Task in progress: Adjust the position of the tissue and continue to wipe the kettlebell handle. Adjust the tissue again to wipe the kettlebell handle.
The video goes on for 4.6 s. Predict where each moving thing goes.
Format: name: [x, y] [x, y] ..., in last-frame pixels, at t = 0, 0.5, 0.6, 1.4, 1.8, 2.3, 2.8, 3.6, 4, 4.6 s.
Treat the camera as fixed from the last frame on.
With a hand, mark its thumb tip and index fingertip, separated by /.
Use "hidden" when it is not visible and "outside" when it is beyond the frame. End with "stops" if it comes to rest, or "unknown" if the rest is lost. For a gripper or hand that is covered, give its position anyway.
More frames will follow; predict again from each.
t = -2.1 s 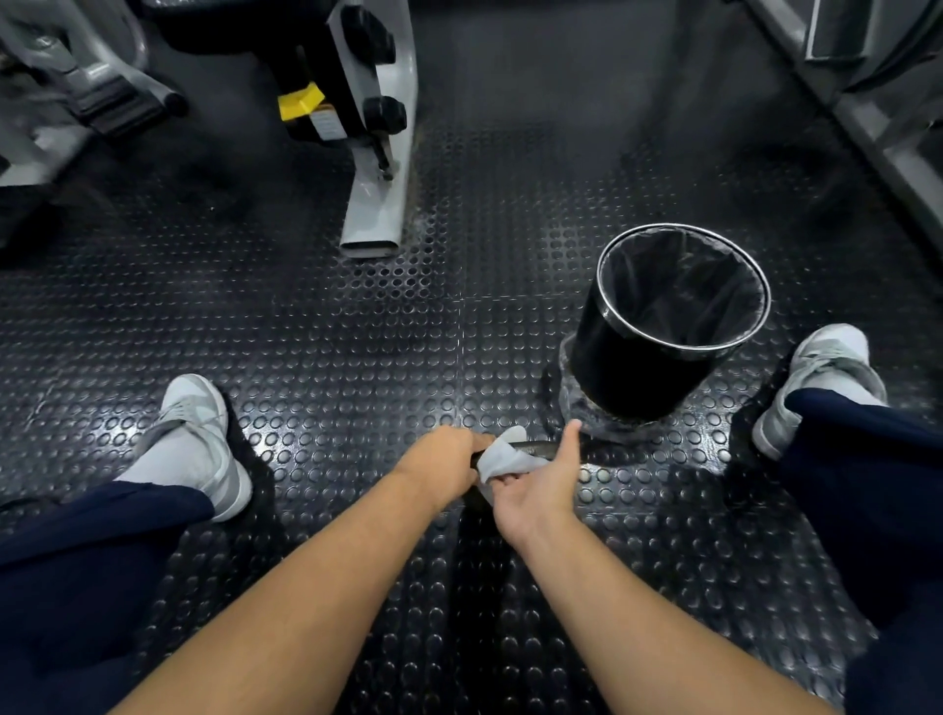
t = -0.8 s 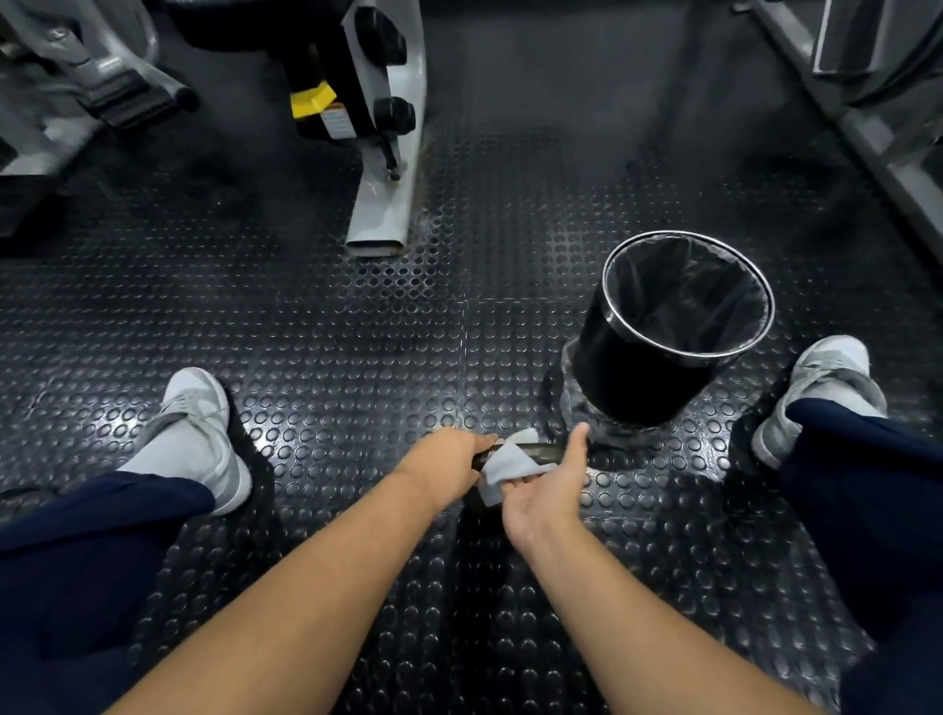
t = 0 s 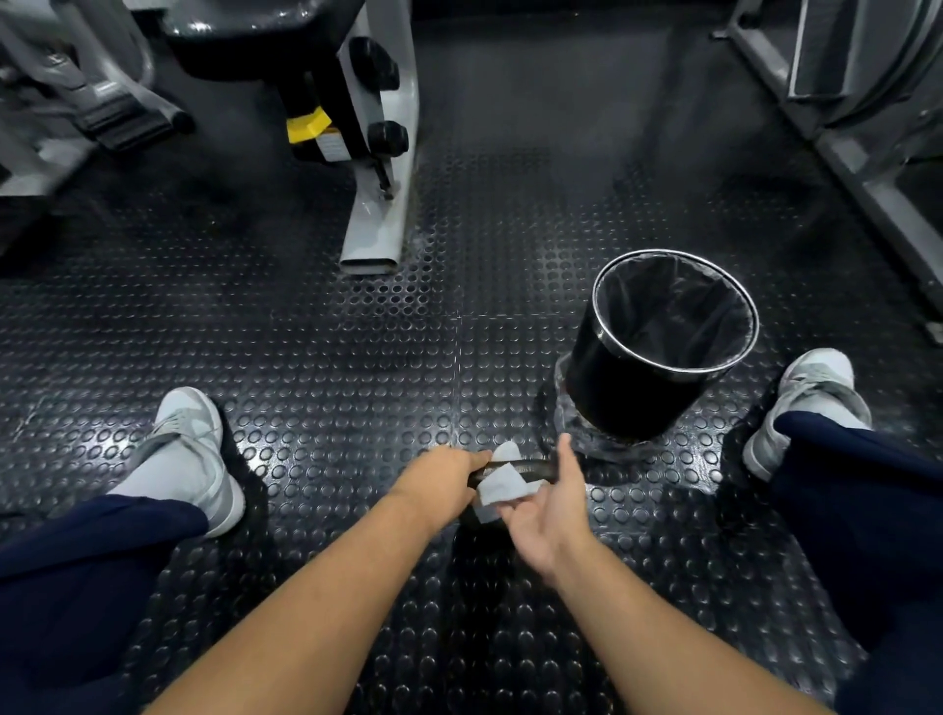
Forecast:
white tissue: [502, 484] [509, 505] [508, 519] [439, 459] [477, 454] [466, 471] [455, 471] [457, 467] stops
left hand: [468, 485]/[489, 443] [471, 492]/[491, 445] [479, 503]/[493, 445] [414, 398]/[432, 411] [517, 487]/[498, 469] [517, 527]/[492, 462] [509, 525]/[496, 461] [517, 524]/[491, 459] [516, 528]/[494, 464] [503, 496]/[478, 438]
right hand: [562, 435]/[507, 452] [534, 472]/[510, 482] [536, 494]/[522, 499] [476, 381]/[474, 387] [528, 515]/[510, 444] [511, 516]/[513, 444] [509, 523]/[515, 452] [516, 519]/[515, 452] [513, 524]/[514, 451] [508, 520]/[512, 450]

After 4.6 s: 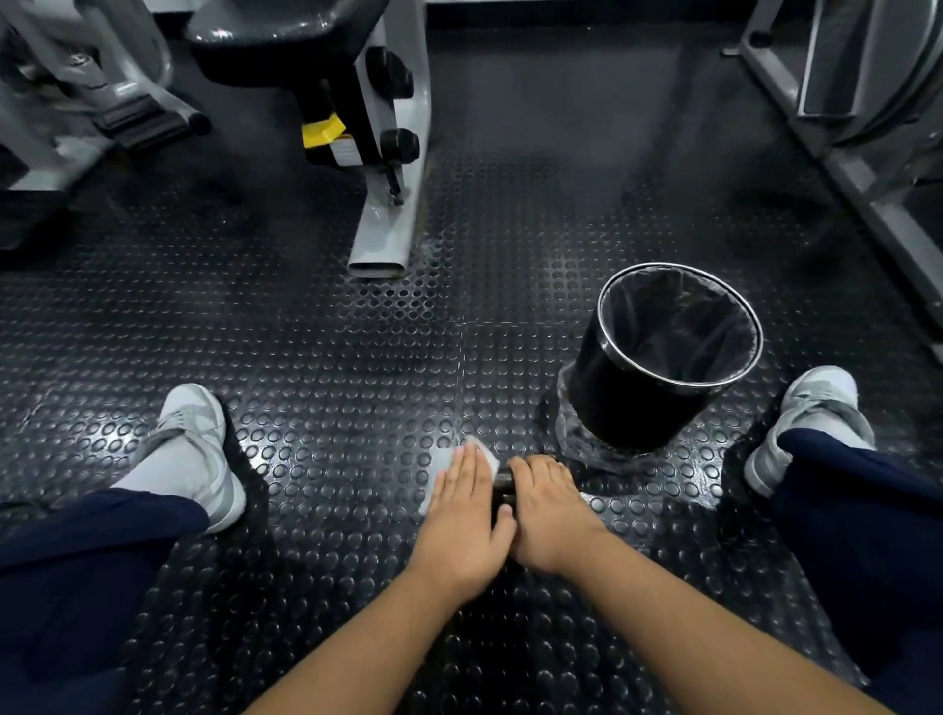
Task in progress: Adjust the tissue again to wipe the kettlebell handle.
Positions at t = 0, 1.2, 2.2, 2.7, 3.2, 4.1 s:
white tissue: [455, 466] [449, 470] [455, 466] [450, 465] [456, 469] [486, 462]
left hand: [503, 501]/[480, 443] [501, 539]/[466, 469] [495, 515]/[464, 456] [485, 510]/[451, 454] [492, 523]/[466, 459] [469, 465]/[480, 490]

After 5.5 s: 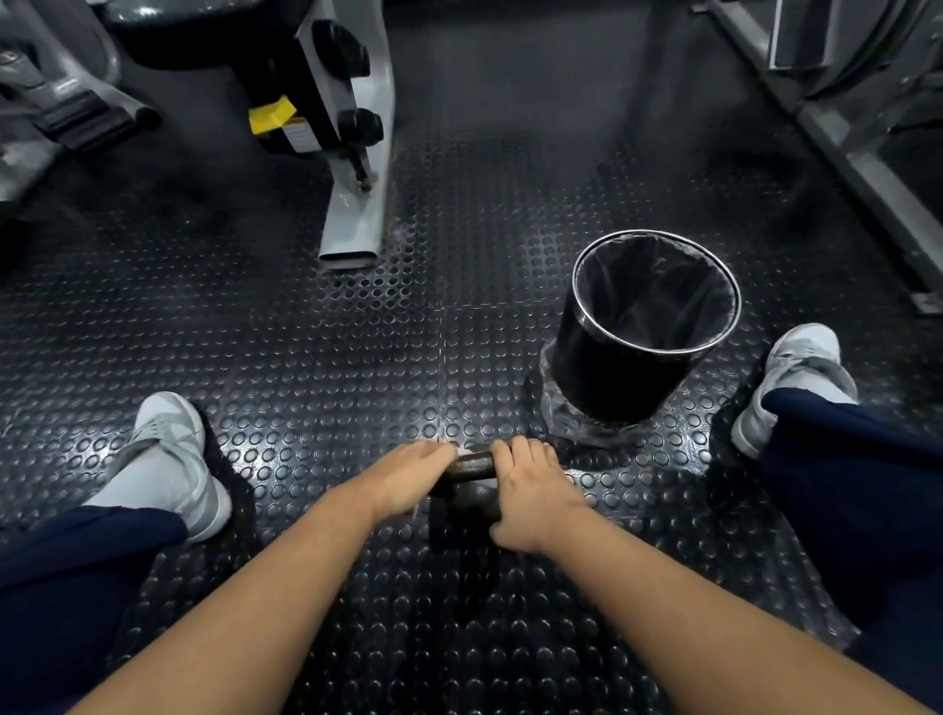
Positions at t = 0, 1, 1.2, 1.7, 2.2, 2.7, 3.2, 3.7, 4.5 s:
white tissue: [460, 451] [472, 437] [470, 451] [483, 432] [481, 438] [469, 446] [456, 454] [469, 441] [486, 431]
left hand: [455, 444]/[451, 482] [474, 458]/[476, 442] [490, 453]/[475, 468] [504, 451]/[491, 441] [487, 447]/[478, 453] [494, 447]/[472, 455] [490, 441]/[464, 461] [494, 434]/[476, 457] [510, 433]/[498, 457]

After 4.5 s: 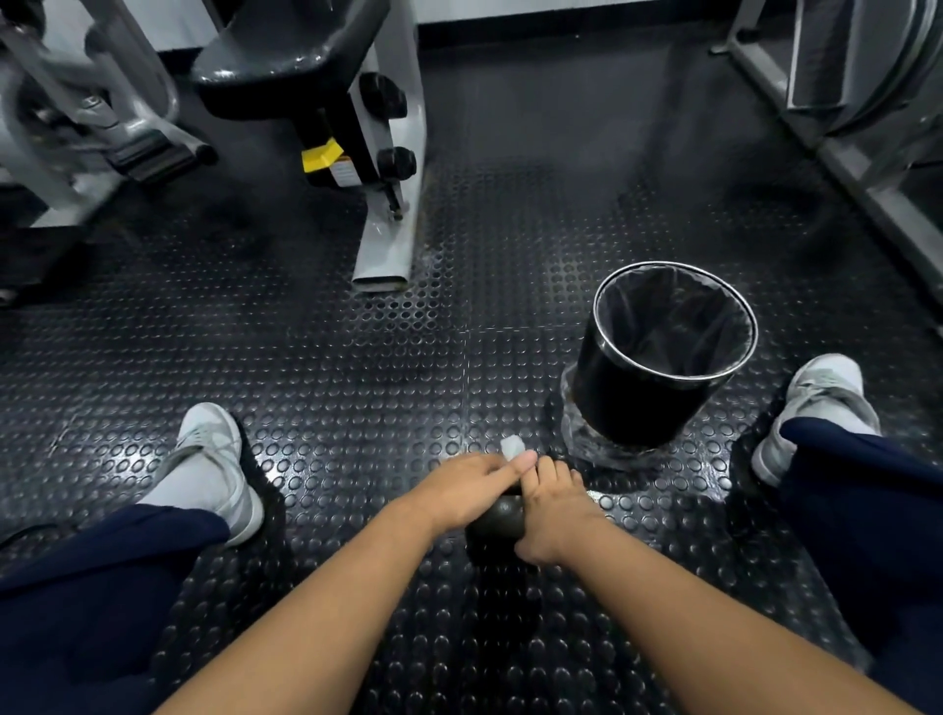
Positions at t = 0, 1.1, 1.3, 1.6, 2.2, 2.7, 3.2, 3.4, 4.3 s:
white tissue: [510, 448] [448, 476] [464, 476] [484, 501] [476, 485] stops
left hand: [533, 450]/[520, 473] [488, 437]/[473, 467] [450, 422]/[491, 453] [436, 430]/[482, 457] [422, 429]/[457, 480] [427, 420]/[479, 453] [430, 425]/[475, 462] [416, 430]/[470, 456] [420, 431]/[473, 464]

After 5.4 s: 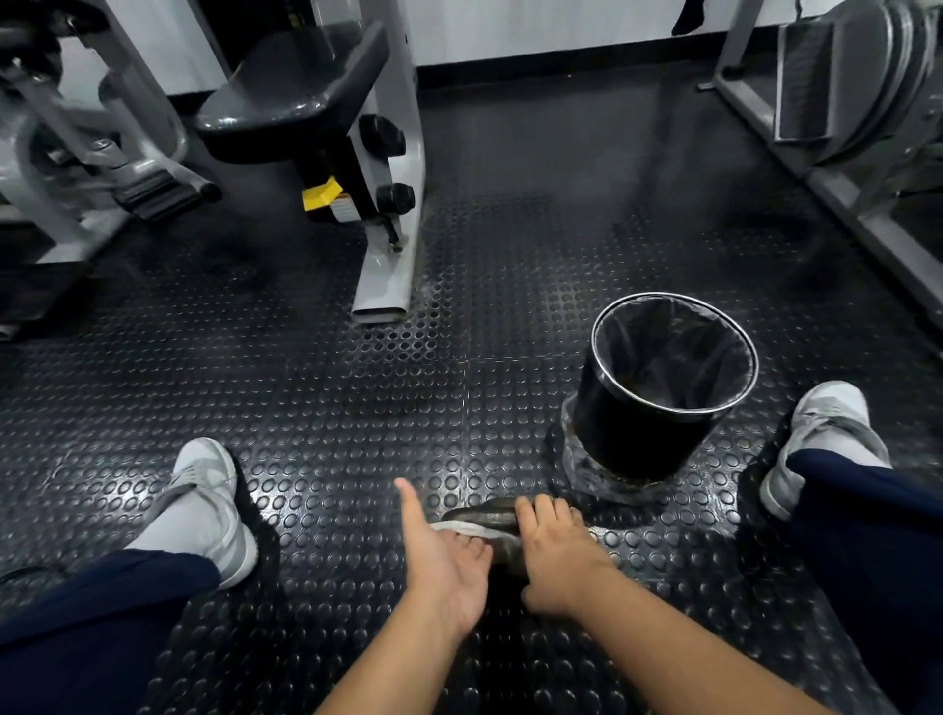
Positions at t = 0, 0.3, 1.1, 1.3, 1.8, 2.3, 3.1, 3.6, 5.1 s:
white tissue: [471, 531] [483, 532] [481, 541] [490, 527] [489, 502] [485, 530] [496, 499] [496, 504] [449, 560]
left hand: [406, 473]/[456, 526] [438, 478]/[494, 523] [402, 506]/[476, 513] [407, 500]/[485, 503] [403, 493]/[473, 497] [405, 498]/[472, 510] [412, 491]/[473, 499] [407, 492]/[469, 508] [418, 511]/[477, 534]

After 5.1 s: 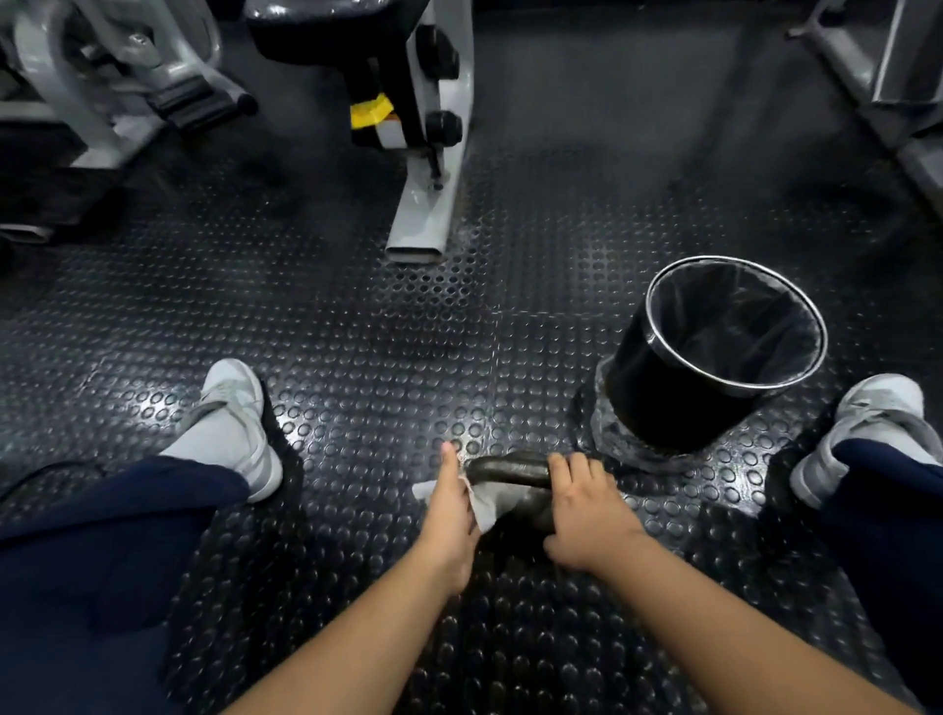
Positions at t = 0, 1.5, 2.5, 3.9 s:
white tissue: [477, 501] [466, 465] [481, 500] [484, 483]
left hand: [451, 450]/[508, 480] [448, 477]/[464, 455] [493, 453]/[508, 464] [500, 410]/[521, 463]

